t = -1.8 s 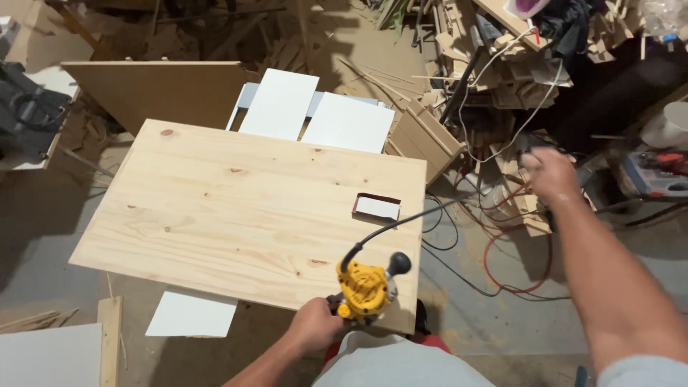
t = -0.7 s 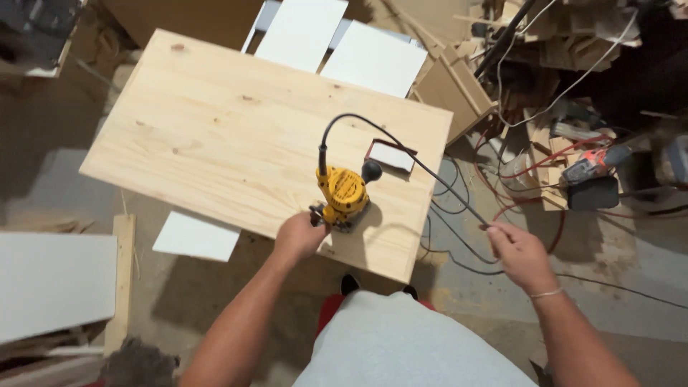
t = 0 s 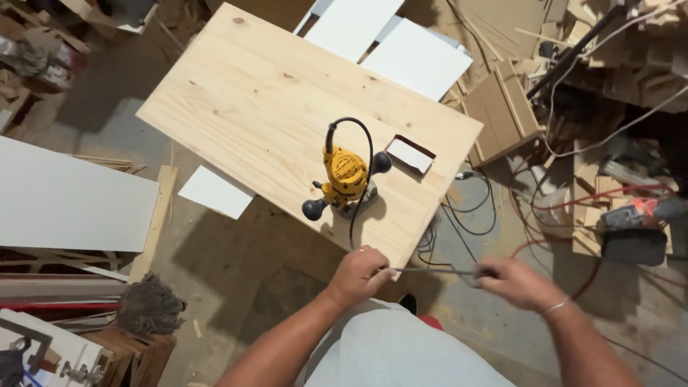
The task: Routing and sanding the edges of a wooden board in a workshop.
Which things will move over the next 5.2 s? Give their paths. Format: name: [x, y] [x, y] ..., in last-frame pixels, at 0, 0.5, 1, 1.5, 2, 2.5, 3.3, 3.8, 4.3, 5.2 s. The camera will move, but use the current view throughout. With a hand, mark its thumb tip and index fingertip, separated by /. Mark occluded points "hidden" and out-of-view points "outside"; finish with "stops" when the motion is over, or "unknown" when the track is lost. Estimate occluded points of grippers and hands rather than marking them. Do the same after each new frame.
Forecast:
left hand: [398, 273]/[385, 272] [415, 194]/[419, 184] [351, 240]/[357, 246] [305, 191]/[305, 192] [314, 198]/[321, 190] [336, 210]/[322, 198] [366, 239]/[360, 247] [306, 190]/[306, 188] [326, 227]/[306, 193] [322, 211]/[308, 198]
right hand: [479, 281]/[479, 285] [474, 241]/[455, 229] [408, 238]/[394, 224] [404, 199]/[399, 196] [422, 196]/[422, 196] [385, 158]/[388, 159] [410, 279]/[414, 282] [339, 248]/[340, 249] [402, 182]/[408, 185] [377, 183]/[376, 193]

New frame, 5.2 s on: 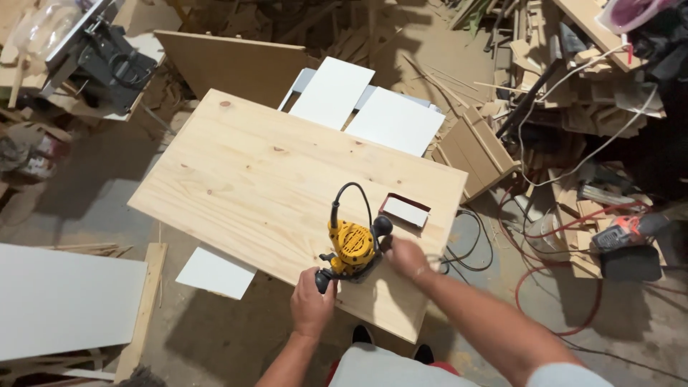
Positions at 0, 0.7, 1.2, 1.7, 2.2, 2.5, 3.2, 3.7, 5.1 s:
left hand: [333, 281]/[318, 270] [364, 320]/[360, 316] [325, 289]/[322, 282] [324, 276]/[319, 269] [327, 278]/[319, 270] [314, 265]/[311, 263] [420, 345]/[433, 319] [335, 322]/[341, 312] [357, 283]/[316, 251]
right hand: [384, 244]/[384, 254] [434, 340]/[427, 342] [363, 324]/[358, 324] [439, 303]/[445, 311] [384, 223]/[392, 223] [390, 237]/[387, 248] [449, 343]/[450, 341] [491, 323]/[494, 325] [417, 313]/[424, 314]

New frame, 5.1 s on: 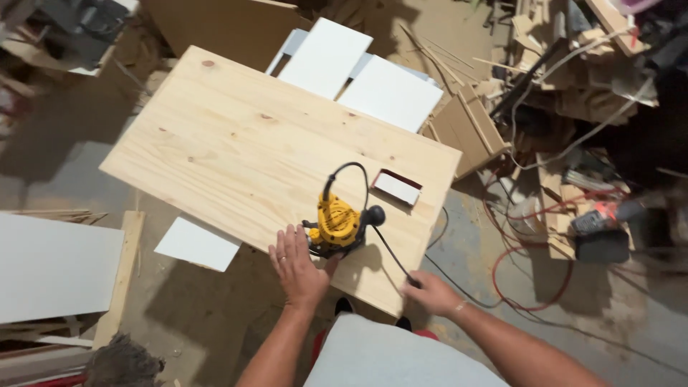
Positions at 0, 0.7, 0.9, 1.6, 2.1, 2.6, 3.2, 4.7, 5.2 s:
yellow router with black power cord: [337, 226] [337, 226] [337, 226] [337, 226] [337, 226] [337, 226] [337, 226] [322, 229] [354, 210]
black extension cord: [503, 303] [503, 303] [503, 303] [362, 359] [384, 308] [437, 266] [461, 294] outside [438, 218]
left hand: [341, 259]/[300, 225] [464, 337]/[454, 325] [433, 321]/[429, 329] [269, 230]/[273, 240] [307, 234]/[307, 235] [310, 243]/[301, 230] [409, 291]/[389, 279] [381, 256]/[383, 244] [417, 247]/[417, 248]
right hand: [399, 289]/[405, 291] [446, 338]/[459, 338] [474, 342]/[486, 341] [332, 298]/[328, 289] [377, 304]/[384, 303] [411, 270]/[422, 265] [418, 292]/[426, 285] outside unknown

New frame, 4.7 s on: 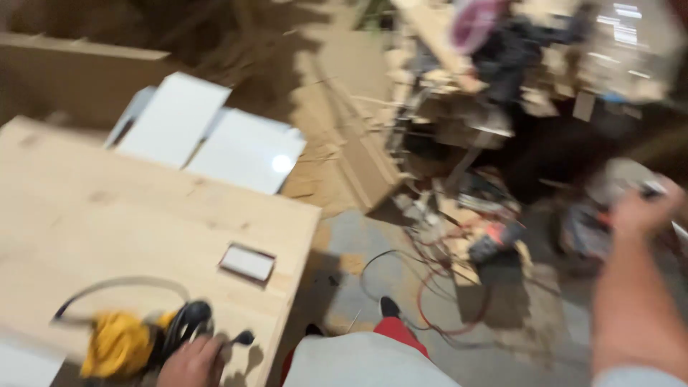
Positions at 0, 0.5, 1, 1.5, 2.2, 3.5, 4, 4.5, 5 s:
yellow router with black power cord: [131, 344] [145, 328] [146, 341] [127, 364] [150, 320] [131, 333] [128, 330] [111, 338] outside
black extension cord: [648, 193] [367, 247] [367, 247] [367, 247] hidden hidden hidden hidden hidden
left hand: [220, 356]/[224, 339] [245, 347]/[243, 349] [258, 378]/[255, 381] outside [79, 350]/[89, 330] [115, 300]/[110, 324] [104, 290]/[109, 320] [87, 312]/[96, 318] outside

